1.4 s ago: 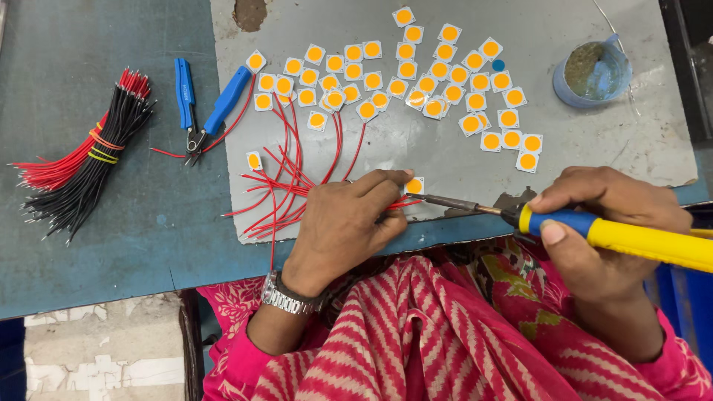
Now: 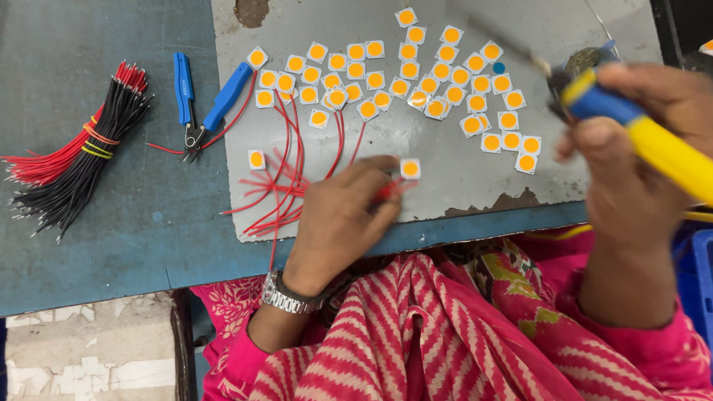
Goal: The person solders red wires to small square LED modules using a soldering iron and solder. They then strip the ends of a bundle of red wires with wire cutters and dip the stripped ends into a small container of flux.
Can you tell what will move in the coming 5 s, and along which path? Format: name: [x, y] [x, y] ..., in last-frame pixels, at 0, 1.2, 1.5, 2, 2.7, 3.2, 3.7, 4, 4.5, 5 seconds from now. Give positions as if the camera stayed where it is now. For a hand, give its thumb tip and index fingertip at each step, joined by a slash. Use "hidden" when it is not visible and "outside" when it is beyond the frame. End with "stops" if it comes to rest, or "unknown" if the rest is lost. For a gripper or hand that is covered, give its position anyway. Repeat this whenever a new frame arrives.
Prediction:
yellow and blue soldering iron: [596, 102] [474, 129] [462, 139] [457, 146] [634, 205] [557, 229] [553, 238] [548, 234] [553, 227] [593, 208]
small bunch of loose red wires: [334, 187] [338, 199] [332, 202] [330, 199] [329, 198] [328, 197] [329, 198] [328, 197] [329, 197] [309, 187]
square LED module: [410, 168] [409, 256] stops
square LED module: hidden [441, 180] [426, 185] [424, 188] [423, 188] [424, 187] [424, 188] [424, 187] [425, 187] [364, 100]
left hand: [397, 195]/[390, 183] [398, 205]/[404, 189] [403, 215]/[404, 195] [403, 224]/[408, 190] [405, 220]/[400, 201] [404, 220]/[405, 197] [405, 219]/[403, 199] [405, 219]/[403, 199] [406, 217]/[401, 202] [360, 155]/[345, 139]
right hand: [586, 136]/[603, 96] [443, 187]/[461, 148] [436, 196]/[452, 159] [435, 197]/[446, 167] [675, 213]/[662, 192] [564, 230]/[565, 211] [549, 243]/[544, 219] [555, 243]/[549, 215] [562, 234]/[559, 205] [613, 223]/[604, 193]

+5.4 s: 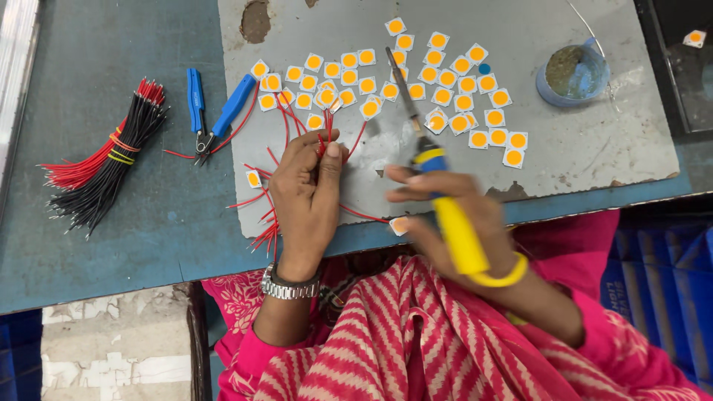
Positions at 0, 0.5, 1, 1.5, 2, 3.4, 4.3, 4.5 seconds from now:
yellow and blue soldering iron: [432, 165] [375, 160] [390, 158] [374, 102] [383, 109] [301, 22] [456, 97] [485, 112]
small bunch of loose red wires: [301, 184] [289, 185] [289, 181] [289, 176] [287, 164] [391, 250] [217, 234] [224, 233]
square LED module with red wire: [254, 178] [254, 178] [254, 178] [254, 178] [254, 178] [254, 178] [254, 178] [228, 187]
left hand: [332, 146]/[338, 149] [310, 145]/[327, 135] [303, 150]/[332, 146] [298, 152]/[329, 154] [295, 143]/[325, 143] [416, 276]/[415, 284] [251, 213]/[226, 215] [237, 225]/[224, 231]
right hand: [406, 218]/[415, 184] [365, 226]/[366, 178] [384, 232]/[381, 182] [368, 165]/[355, 125] [381, 177]/[369, 133] [322, 111]/[302, 75] [425, 156]/[449, 123] [445, 165]/[478, 133]

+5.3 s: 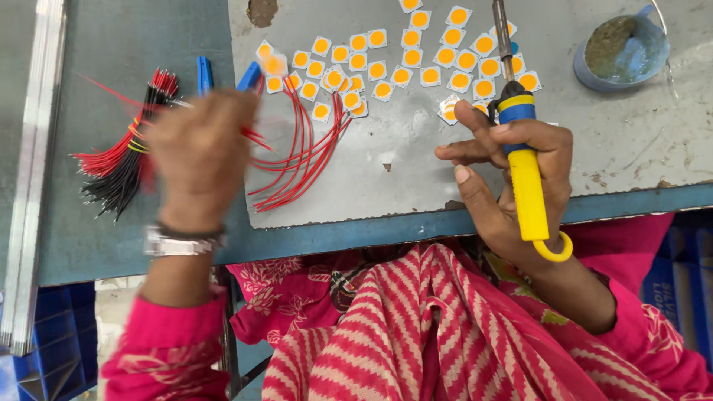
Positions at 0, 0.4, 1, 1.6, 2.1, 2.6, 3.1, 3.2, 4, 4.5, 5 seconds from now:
yellow and blue soldering iron: [517, 111] [518, 109] [523, 107] [514, 115] [524, 113] [540, 104] [549, 109] [522, 120] [517, 148] [487, 150] [478, 161]
small bunch of loose red wires: [200, 139] [235, 148] [232, 170] [198, 139] outside [276, 78] [376, 95] [338, 99] [359, 199] [333, 208] [343, 216]
bunch of LED modules with red wires: [310, 139] [310, 139] [292, 134] [234, 97] outside [277, 7] stops
pile of loose LED modules: [435, 61] [435, 61] [435, 61] [435, 61] [435, 61] [435, 61] [466, 58] [468, 66] stops
square LED module: hidden hidden hidden hidden hidden hidden hidden hidden [460, 186] [448, 183] [426, 192]
left hand: [234, 102]/[254, 102] [272, 123]/[257, 113] [284, 161]/[271, 158] [242, 117]/[217, 135] outside [303, 50]/[303, 46] [402, 85]/[410, 67] [371, 94]/[373, 57] [399, 198]/[406, 180] [388, 195]/[382, 180] [402, 216]/[399, 206]
right hand: [459, 169]/[500, 137] [460, 170]/[504, 139] [462, 169]/[509, 141] [455, 176]/[497, 141] [466, 176]/[507, 138] [476, 167]/[520, 124] [480, 162]/[523, 131] [469, 170]/[496, 140] [478, 195]/[493, 171] [452, 191]/[459, 171] [436, 199]/[446, 174]

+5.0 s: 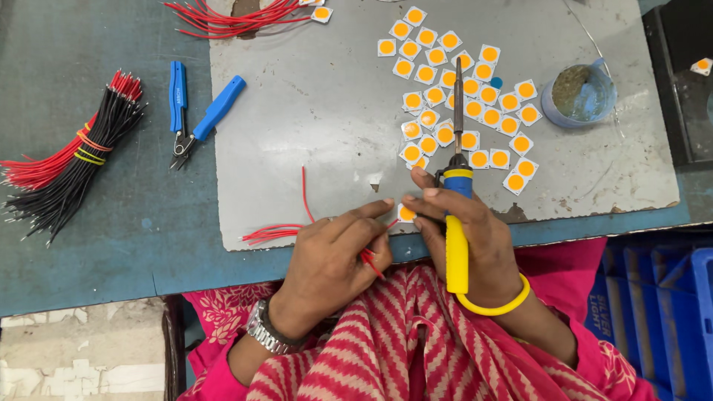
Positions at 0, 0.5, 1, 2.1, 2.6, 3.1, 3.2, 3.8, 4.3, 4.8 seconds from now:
yellow and blue soldering iron: [458, 184] [466, 182] [636, 205] [549, 257] [542, 258] [533, 261] [529, 260] [532, 256] [536, 261] [527, 260]
small bunch of loose red wires: [323, 236] [320, 225] [320, 216] [325, 216] stops
left hand: [384, 237]/[380, 226] [393, 244]/[390, 221] [397, 238]/[395, 213] [402, 240]/[399, 218] stops
right hand: [416, 219]/[430, 196] [423, 217]/[446, 193] [634, 250]/[657, 199] [548, 256]/[549, 233] [541, 262]/[538, 239] [525, 261]/[519, 239] [523, 263]/[517, 238] [525, 260]/[520, 240] [531, 267]/[527, 246] [519, 261]/[511, 238]

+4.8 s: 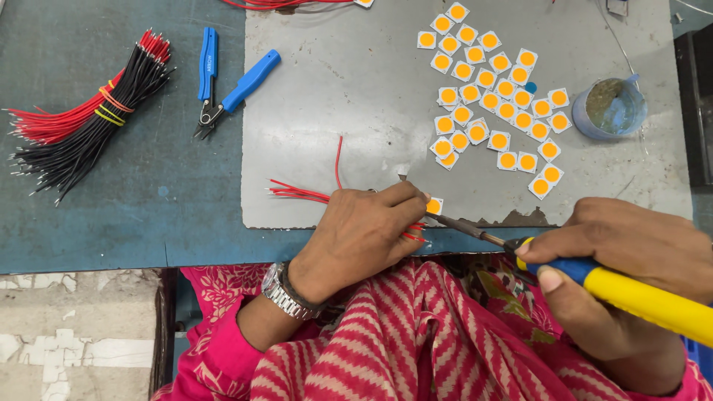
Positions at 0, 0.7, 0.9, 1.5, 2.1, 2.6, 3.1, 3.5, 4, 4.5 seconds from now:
yellow and blue soldering iron: [549, 262] outside outside outside outside outside outside [692, 210] [508, 119] [488, 149]
small bunch of loose red wires: [343, 204] [324, 205] [321, 205] [320, 206] [324, 204] [308, 186] [262, 130] [303, 157] [349, 192] [354, 202]
square LED module: [433, 206] [420, 209] [417, 208] [417, 209] [420, 205] [395, 138] [365, 165] stops
left hand: [418, 237]/[418, 210] [400, 229]/[393, 222] [396, 227]/[388, 223] [396, 227]/[385, 224] [398, 220]/[389, 218] [346, 159]/[347, 153] [282, 122]/[286, 113] [337, 155]/[345, 128] [393, 197]/[389, 189] [409, 214]/[404, 207]
right hand: [541, 263]/[535, 240] outside outside outside outside outside outside outside/[701, 210] [487, 159]/[501, 138] [453, 197]/[474, 165]

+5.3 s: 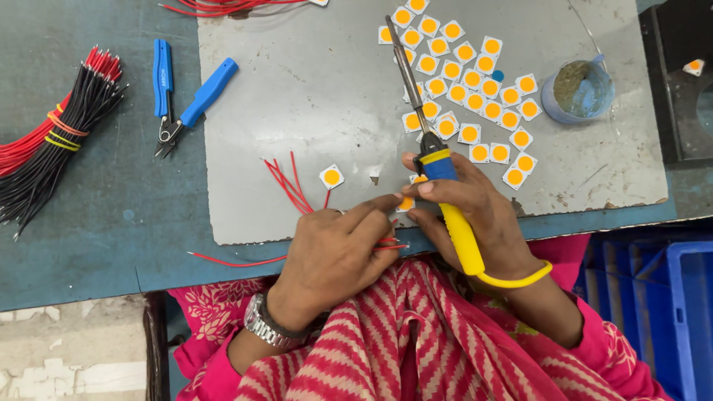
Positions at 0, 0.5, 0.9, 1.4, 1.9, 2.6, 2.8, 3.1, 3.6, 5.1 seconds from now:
yellow and blue soldering iron: [440, 168] [467, 171] [620, 215] [545, 243] [539, 242] [535, 240] [530, 247] [545, 243] [533, 242] [525, 247]
small bunch of loose red wires: [329, 223] [327, 216] [326, 216] [326, 216] [326, 213] stops
left hand: [391, 243]/[381, 222] [390, 235]/[392, 207] [390, 234]/[384, 218] [391, 231]/[387, 215] [388, 228]/[383, 217] [388, 227]/[389, 208] stops
right hand: [410, 212]/[425, 189] [432, 210]/[454, 188] [655, 248]/[639, 200] [542, 242]/[546, 226] [533, 239]/[536, 218] [534, 238]/[531, 217] [524, 247]/[523, 226] [540, 239]/[539, 221] [530, 239]/[526, 220] [519, 245]/[517, 228]

